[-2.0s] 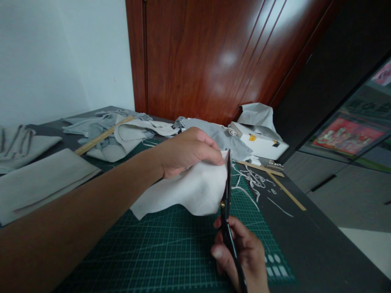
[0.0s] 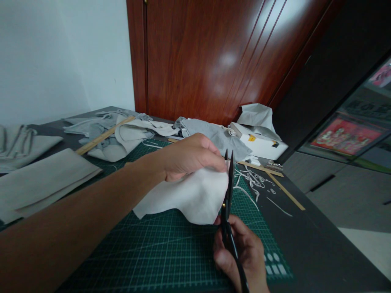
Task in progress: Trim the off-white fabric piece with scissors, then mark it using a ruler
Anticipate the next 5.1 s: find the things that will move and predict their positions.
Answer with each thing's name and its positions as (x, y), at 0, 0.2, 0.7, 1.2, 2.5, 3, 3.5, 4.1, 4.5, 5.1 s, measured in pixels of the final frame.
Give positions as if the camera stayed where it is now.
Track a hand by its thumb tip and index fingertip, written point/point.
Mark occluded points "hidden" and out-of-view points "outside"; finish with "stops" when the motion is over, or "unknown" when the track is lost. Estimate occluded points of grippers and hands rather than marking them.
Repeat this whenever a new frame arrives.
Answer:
off-white fabric piece: (191, 196) (190, 196) (192, 197) (192, 197) (191, 196) (196, 179) (198, 191) (182, 165) (214, 178) (182, 213)
black tailor's scissors: (225, 210) (225, 210) (226, 210) (226, 210) (227, 209) (251, 198) (259, 188) (316, 141) (318, 119) (213, 158)
left hand: (227, 172)/(225, 174) (227, 172)/(224, 173) (228, 174)/(224, 175) (227, 174)/(225, 174) (226, 172)/(225, 173) (231, 142)/(225, 145) (218, 128)/(215, 134) (190, 92)/(182, 96) (207, 111)/(203, 119) (130, 209)/(124, 211)
right hand: (213, 261)/(213, 225) (213, 259)/(212, 225) (211, 255)/(213, 225) (210, 253)/(212, 226) (207, 243)/(214, 225) (233, 211)/(234, 205) (237, 210)/(244, 196) (270, 164)/(283, 151) (281, 134)/(301, 141) (197, 166)/(209, 166)

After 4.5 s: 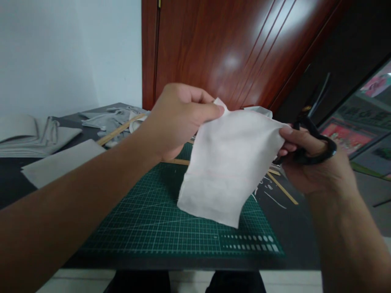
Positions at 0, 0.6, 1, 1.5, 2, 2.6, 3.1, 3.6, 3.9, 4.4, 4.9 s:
off-white fabric piece: (225, 163) (193, 195) (189, 197) (194, 199) (195, 194) (190, 194) (195, 195) (205, 196) (215, 195) (215, 146) (218, 117)
black tailor's scissors: (304, 120) (220, 152) (234, 171) (231, 168) (238, 182) (235, 201) (237, 211) (236, 216) (235, 214) (230, 207) (225, 200)
left hand: (224, 111)/(222, 117) (150, 190)/(145, 192) (164, 172)/(160, 165) (165, 174)/(163, 167) (178, 174)/(178, 163) (169, 195)/(155, 182) (171, 196)/(159, 184) (192, 189)/(192, 192) (205, 202)/(207, 193) (217, 149)/(220, 130) (217, 129)/(217, 97)
right hand: (277, 131)/(292, 136) (206, 158)/(215, 159) (228, 184)/(234, 182) (232, 182)/(231, 178) (229, 188)/(231, 191) (228, 220)/(228, 220) (229, 242)/(229, 232) (231, 244)/(228, 236) (227, 247)/(227, 235) unknown

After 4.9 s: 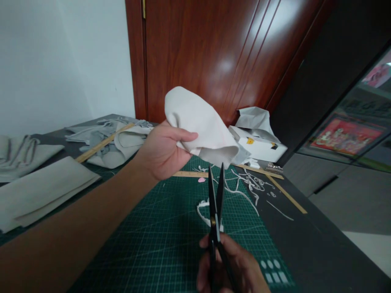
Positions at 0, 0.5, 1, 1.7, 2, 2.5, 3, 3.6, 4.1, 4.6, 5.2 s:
off-white fabric piece: (200, 124) (183, 143) (176, 144) (177, 146) (177, 148) (177, 149) (178, 149) stops
black tailor's scissors: (214, 225) (206, 219) (204, 213) (203, 211) (205, 211) (206, 211) (206, 212) (206, 214) stops
left hand: (197, 140)/(199, 101) (183, 166)/(192, 122) (179, 172)/(186, 125) (177, 181)/(186, 127) (177, 183)/(189, 133) (180, 181)/(190, 138) (184, 178)/(189, 132) (182, 181)/(188, 132) (186, 179)/(189, 131) stops
right hand: outside/(199, 245) (202, 282)/(191, 230) (192, 273)/(193, 219) (188, 266)/(194, 217) (191, 262)/(195, 218) (193, 261)/(195, 223) (193, 259)/(195, 227) (192, 261)/(196, 232) (190, 264)/(196, 234) (187, 261)/(196, 236) (186, 260)/(197, 237)

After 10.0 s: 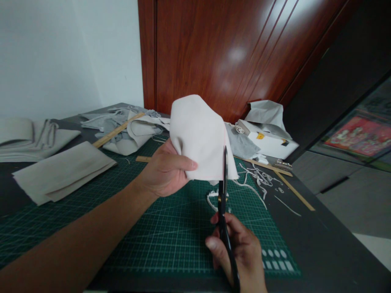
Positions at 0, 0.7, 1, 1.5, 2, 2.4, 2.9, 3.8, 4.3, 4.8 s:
off-white fabric piece: (199, 138) (199, 138) (199, 139) (199, 139) (204, 148) (205, 165) (202, 168) (198, 151) (199, 165) (205, 172)
black tailor's scissors: (222, 205) (222, 205) (222, 205) (221, 206) (222, 205) (220, 204) (211, 206) (212, 210) (218, 211) (228, 212)
left hand: (204, 167)/(208, 119) (205, 167)/(208, 118) (205, 168)/(208, 120) (205, 167)/(208, 121) (204, 170)/(210, 130) (207, 140)/(210, 141) (200, 155)/(201, 144) (203, 149)/(205, 118) (205, 159)/(207, 135) (206, 156)/(214, 151)
right hand: (200, 240)/(209, 226) (200, 237)/(209, 225) (200, 236)/(209, 225) (200, 243)/(209, 226) (203, 237)/(209, 222) (203, 239)/(208, 221) (195, 243)/(201, 225) (195, 251)/(201, 229) (203, 250)/(207, 233) (218, 246)/(219, 233)

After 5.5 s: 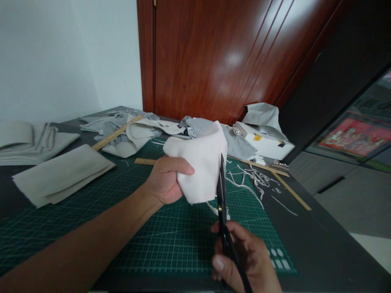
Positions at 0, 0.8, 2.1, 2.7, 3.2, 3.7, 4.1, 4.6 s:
off-white fabric piece: (200, 163) (204, 168) (207, 171) (206, 162) (207, 169) (204, 167) (199, 169) (198, 159)
black tailor's scissors: (222, 215) (222, 212) (222, 207) (224, 205) (223, 202) (219, 202) (217, 202) (220, 201)
left hand: (198, 170)/(212, 138) (196, 180)/(221, 146) (198, 185)/(218, 148) (201, 184)/(223, 147) (204, 178)/(215, 150) (204, 173)/(220, 156) (214, 157)/(213, 151) (209, 150)/(207, 138)
right hand: (208, 262)/(210, 235) (214, 263)/(207, 224) (210, 250)/(206, 219) (211, 257)/(208, 215) (209, 237)/(206, 210) (204, 239)/(203, 211) (203, 239)/(203, 212) (206, 238)/(206, 211)

